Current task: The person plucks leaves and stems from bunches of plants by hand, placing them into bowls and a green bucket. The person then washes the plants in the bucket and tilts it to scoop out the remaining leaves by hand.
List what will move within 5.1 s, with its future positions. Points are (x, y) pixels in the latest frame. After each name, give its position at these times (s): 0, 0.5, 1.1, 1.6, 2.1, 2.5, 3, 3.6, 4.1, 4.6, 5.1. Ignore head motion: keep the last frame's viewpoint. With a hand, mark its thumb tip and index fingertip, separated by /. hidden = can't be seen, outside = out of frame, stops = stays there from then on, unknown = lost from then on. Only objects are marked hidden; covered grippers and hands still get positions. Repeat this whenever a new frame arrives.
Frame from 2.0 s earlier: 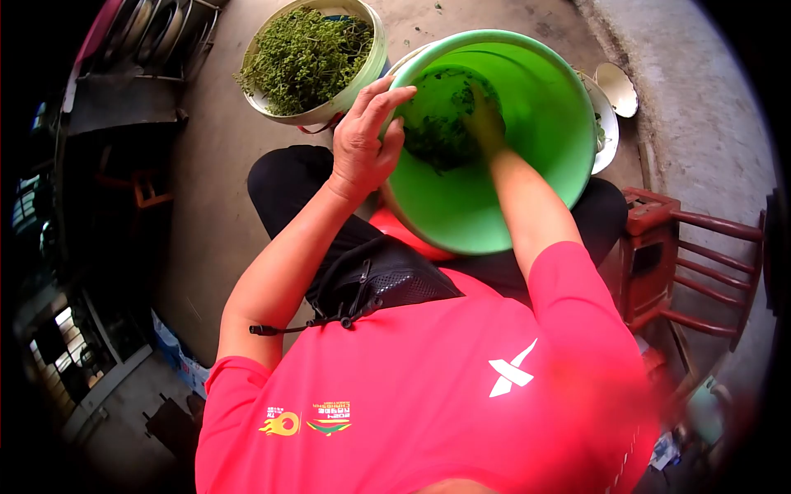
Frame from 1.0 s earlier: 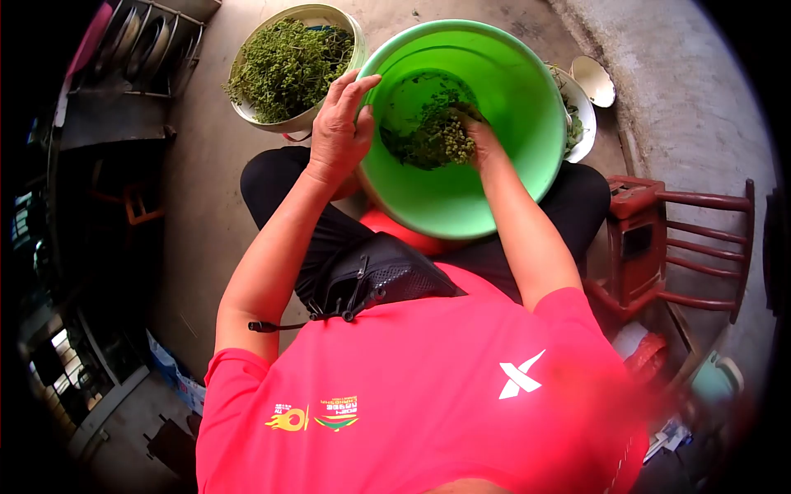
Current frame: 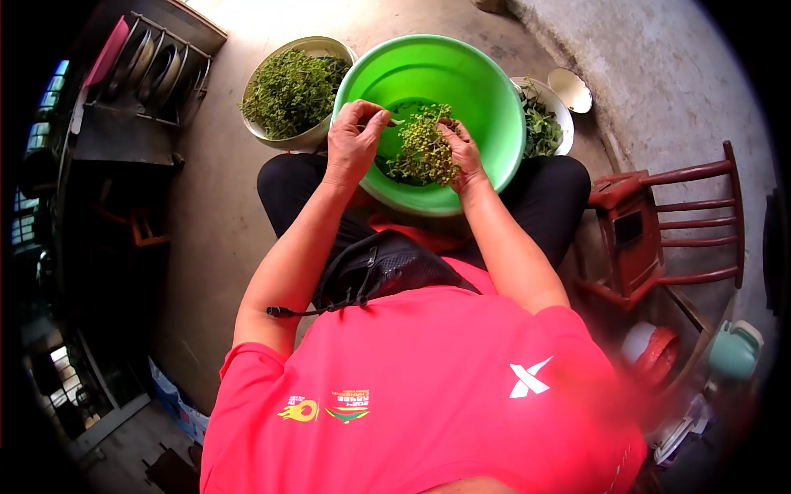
green plastic bucket: (429, 123) (429, 123) (429, 123) (429, 123) (429, 123) (429, 123) (429, 123) (429, 123) (423, 139) (454, 122) (465, 86)
bunch of green peppercorn sprigs: (426, 146) (419, 160) (417, 170) (422, 168) (426, 162) (412, 152) (381, 139) (283, 92) hidden hidden hidden
small plucked leaf: (397, 121) (443, 111) (501, 102) hidden hidden hidden hidden hidden hidden hidden hidden
handful of dark green leaf scraps: hidden hidden hidden hidden hidden hidden hidden (413, 164) (414, 167) (418, 128) (426, 89)
left hand: (389, 115)/(388, 117) (412, 139)/(403, 150) (495, 96)/(486, 94) (544, 98)/(545, 84) (384, 164)/(388, 167) (423, 172)/(400, 117) (373, 125)/(372, 109) (298, 94)/(275, 76) (348, 131)/(333, 125) (363, 101)/(362, 91) (339, 67)/(338, 57)
right hand: (440, 124)/(440, 120) (429, 137)/(430, 133) (424, 149)/(425, 145) (436, 147)/(433, 142) (442, 143)/(433, 136) (429, 130)/(423, 129) (434, 140)/(428, 142) (416, 183)/(416, 183) (415, 200)/(415, 195) (436, 181)/(434, 176) (483, 301)/(483, 283)

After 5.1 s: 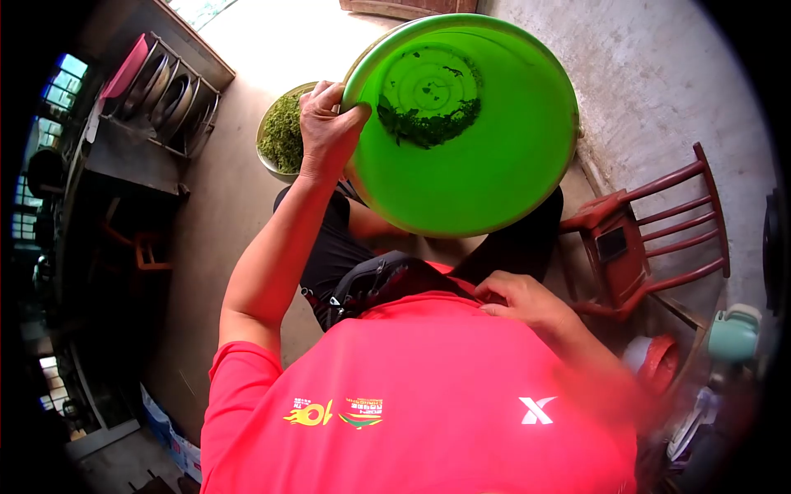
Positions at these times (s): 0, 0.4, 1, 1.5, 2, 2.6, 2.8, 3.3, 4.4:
green plastic bucket: (460, 125) (447, 124) (420, 87) (366, 60) (361, 50) (368, 78) (364, 92) (369, 73) (382, 63)
handful of dark green leaf scraps: (429, 128) (417, 127) (384, 93) (328, 65) (329, 49) (337, 67) (339, 80) (340, 77) (345, 103)
left hand: (362, 107)/(362, 99) (351, 107)/(350, 99) (316, 88)/(317, 77) (274, 76)/(273, 70) (273, 64)/(271, 59) (275, 79)/(267, 76) (234, 106)/(231, 103) (375, 196)/(372, 191) (292, 80)/(272, 59)
right hand: (483, 306)/(481, 292) (465, 297)/(474, 285) (471, 295)/(471, 302) (412, 241)/(420, 252) (401, 233)/(408, 237) (440, 116)/(442, 129) (436, 118)/(436, 126) (431, 110)/(432, 119) (359, 110)/(356, 83)

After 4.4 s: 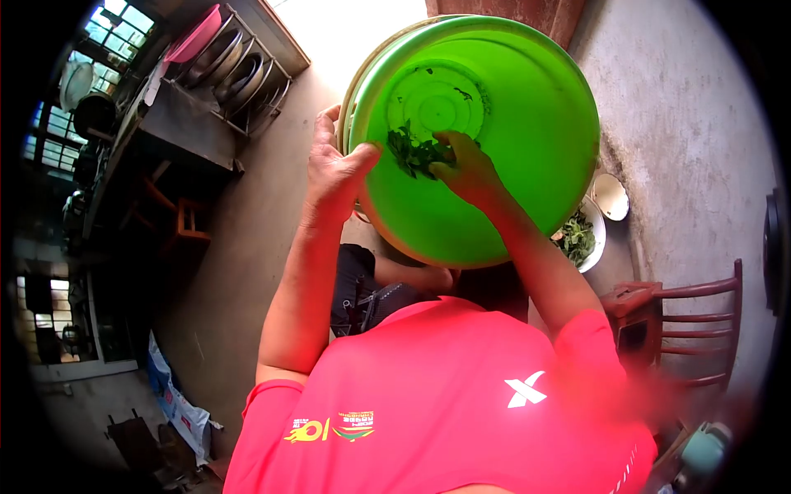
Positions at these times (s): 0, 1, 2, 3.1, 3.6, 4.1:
green plastic bucket: (472, 141) (464, 152) stops
handful of dark green leaf scraps: (423, 154) (439, 161) (455, 162) (461, 151) (460, 161) (462, 153)
left hand: (376, 143)/(357, 107) (371, 160)/(355, 123) stops
right hand: (436, 169)/(438, 139) (447, 154)/(442, 138) (452, 165)/(450, 151) (458, 148)/(457, 140) (455, 161)/(459, 150) (457, 156)/(459, 148)

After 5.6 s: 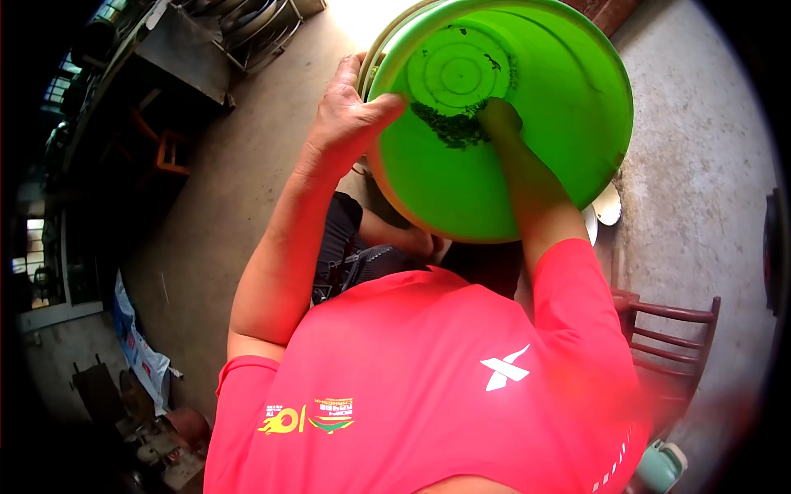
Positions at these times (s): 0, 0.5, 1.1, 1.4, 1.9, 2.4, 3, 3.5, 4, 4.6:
handful of dark green leaf scraps: (482, 120) (492, 129) (490, 130) (471, 131) (475, 131) (492, 122) (460, 121) (554, 191) (603, 217) hidden
right hand: (478, 109)/(490, 108) (491, 125)/(488, 123) (475, 126)/(477, 128) (461, 124)/(468, 121) (467, 130)/(462, 125) (478, 117)/(480, 122) (460, 119)/(462, 113) (557, 165)/(551, 167) (592, 209)/(602, 213) (504, 114)/(505, 110)

